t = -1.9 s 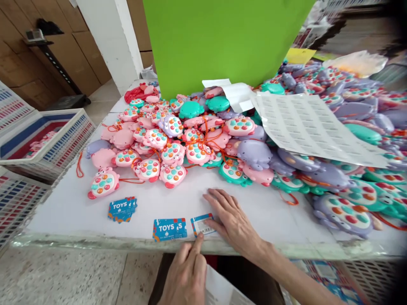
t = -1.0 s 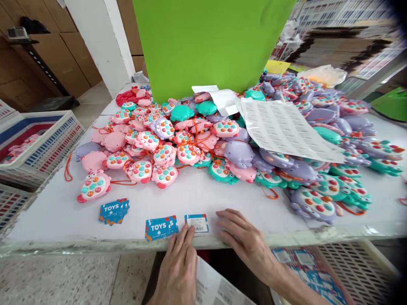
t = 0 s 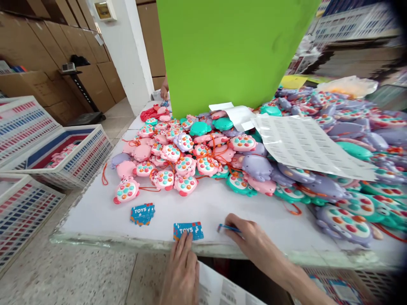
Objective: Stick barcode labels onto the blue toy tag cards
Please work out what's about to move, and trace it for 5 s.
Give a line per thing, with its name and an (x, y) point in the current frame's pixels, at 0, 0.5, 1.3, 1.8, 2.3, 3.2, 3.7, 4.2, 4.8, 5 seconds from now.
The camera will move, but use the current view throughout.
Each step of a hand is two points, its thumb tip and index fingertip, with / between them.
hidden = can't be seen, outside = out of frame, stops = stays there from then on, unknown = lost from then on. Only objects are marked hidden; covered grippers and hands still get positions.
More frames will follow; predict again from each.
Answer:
blue TOYS tag card: hidden hidden (192, 232) (199, 234) (208, 234) (207, 232) (211, 233) stops
blue TOYS tag card: (186, 231) (186, 231) (232, 230) (238, 235) stops
white barcode label sheet: (223, 290) (213, 290) (224, 288) (206, 282) (208, 281) (207, 286) (215, 281) (221, 300) outside outside
left hand: (194, 262)/(200, 262) (188, 264)/(196, 261) (181, 263)/(189, 265) (178, 256)/(187, 243) (176, 258)/(188, 252) (176, 262)/(182, 264) (182, 273)/(185, 277) (181, 270)/(183, 288) (215, 276)/(210, 293) (205, 276)/(198, 280)

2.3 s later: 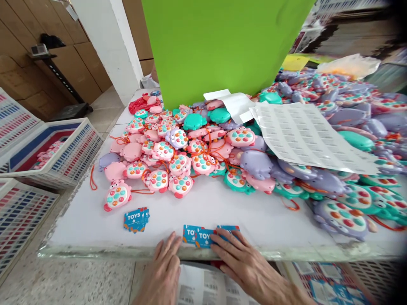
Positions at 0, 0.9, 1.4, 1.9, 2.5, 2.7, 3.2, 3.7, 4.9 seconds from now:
blue TOYS tag card: (190, 235) (183, 238) stops
white barcode label sheet: (207, 287) (206, 291) (214, 290) outside outside outside outside (217, 300) (211, 294)
white barcode sticker: hidden hidden hidden hidden hidden hidden (221, 302) (196, 242) (183, 242)
left hand: (173, 265)/(186, 258) (173, 269)/(180, 270) (180, 286)/(184, 288) (178, 288)/(181, 303) (214, 291)/(209, 304) (204, 287)/(197, 286) (198, 283)/(192, 286) (180, 288)/(187, 289) (178, 281)/(185, 282)
right hand: (222, 263)/(209, 247) (214, 265)/(202, 238) (243, 272)/(233, 246) (243, 287)/(241, 296) (226, 296)/(218, 302) outside outside (198, 231)/(197, 238) (185, 232)/(183, 241)

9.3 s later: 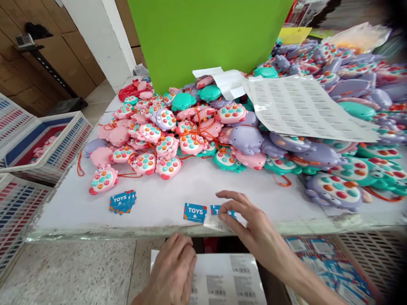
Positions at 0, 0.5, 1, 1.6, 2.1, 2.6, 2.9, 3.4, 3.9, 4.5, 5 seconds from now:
blue TOYS tag card: (195, 213) (195, 213) (195, 213) (195, 213) (195, 212) (195, 213) (196, 213) (192, 212) (335, 291) hidden hidden
white barcode label sheet: (216, 278) (210, 271) (207, 269) (207, 269) (206, 268) (208, 265) (208, 265) (206, 268) (212, 279) (221, 295) (225, 299)
white barcode sticker: (214, 222) (197, 215) (196, 215) (196, 215) (196, 214) (197, 215) (197, 213) (194, 213) (335, 292) hidden hidden
left hand: (190, 256)/(197, 267) (184, 250)/(195, 253) (180, 249)/(194, 253) (183, 248)/(194, 253) (180, 248)/(192, 253) (181, 248)/(193, 250) (182, 248)/(193, 252) (176, 253)/(185, 258) unknown
right hand: (222, 216)/(220, 224) (201, 206)/(199, 212) (200, 206)/(198, 213) (200, 206)/(198, 213) (201, 206)/(198, 207) (194, 193)/(195, 179) (202, 199)/(200, 190) (196, 215)/(196, 208) (323, 283)/(316, 270) (235, 272)/(225, 273) (246, 286)/(230, 277)

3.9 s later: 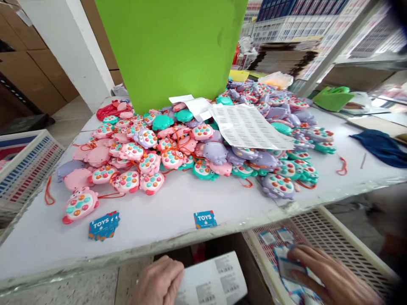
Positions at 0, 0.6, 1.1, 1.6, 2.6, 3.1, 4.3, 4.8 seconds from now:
white barcode label sheet: (201, 285) (210, 297) (212, 298) (217, 294) (211, 277) stops
white barcode sticker: hidden hidden hidden (227, 276) (208, 220) stops
right hand: (282, 261)/(277, 252) (219, 270)/(211, 275) (227, 279)/(215, 275) (238, 275)/(225, 271) (211, 210)/(211, 218) (210, 210)/(211, 218) (200, 205)/(199, 187) (212, 215)/(207, 203)

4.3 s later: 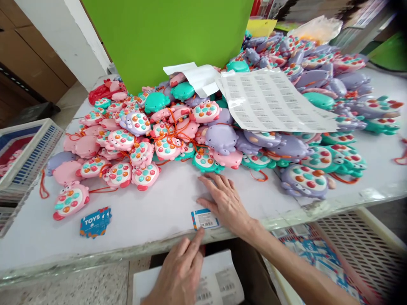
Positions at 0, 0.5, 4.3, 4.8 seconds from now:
stack of blue TOYS tag cards: (95, 222) (95, 222) (177, 220) (139, 225)
left hand: (185, 267)/(198, 268) (185, 270)/(196, 272) (170, 225)/(181, 209) (133, 234)/(144, 220)
right hand: (198, 203)/(198, 182) (212, 216)/(206, 202) unknown

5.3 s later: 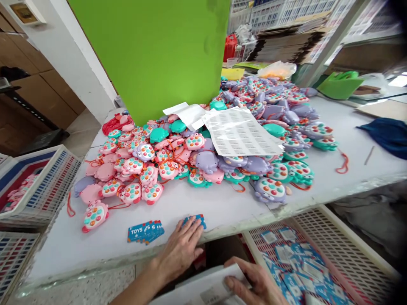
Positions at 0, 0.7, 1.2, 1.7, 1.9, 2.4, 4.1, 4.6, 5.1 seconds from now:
white barcode label sheet: (203, 289) (195, 281) (190, 259) (190, 259) (190, 259) (202, 266) outside outside outside
blue TOYS tag card: (188, 224) (185, 225) (184, 226) (184, 227) (178, 229) (175, 233) stops
blue TOYS tag card: (198, 222) (203, 220) (205, 221) (214, 221) (216, 220) (219, 220) stops
left hand: (200, 246)/(209, 229) (177, 272)/(177, 294) (180, 252)/(192, 242) (183, 255)/(196, 244) (174, 256)/(189, 247) (190, 263)/(192, 277) outside/(151, 297) outside outside/(152, 304)
right hand: (222, 276)/(227, 287) (212, 254)/(204, 253) (220, 235)/(208, 223) (225, 234)/(213, 221) (229, 234)/(218, 220) (216, 250)/(210, 246) (236, 288)/(232, 272) (237, 304)/(231, 284) (236, 297)/outside

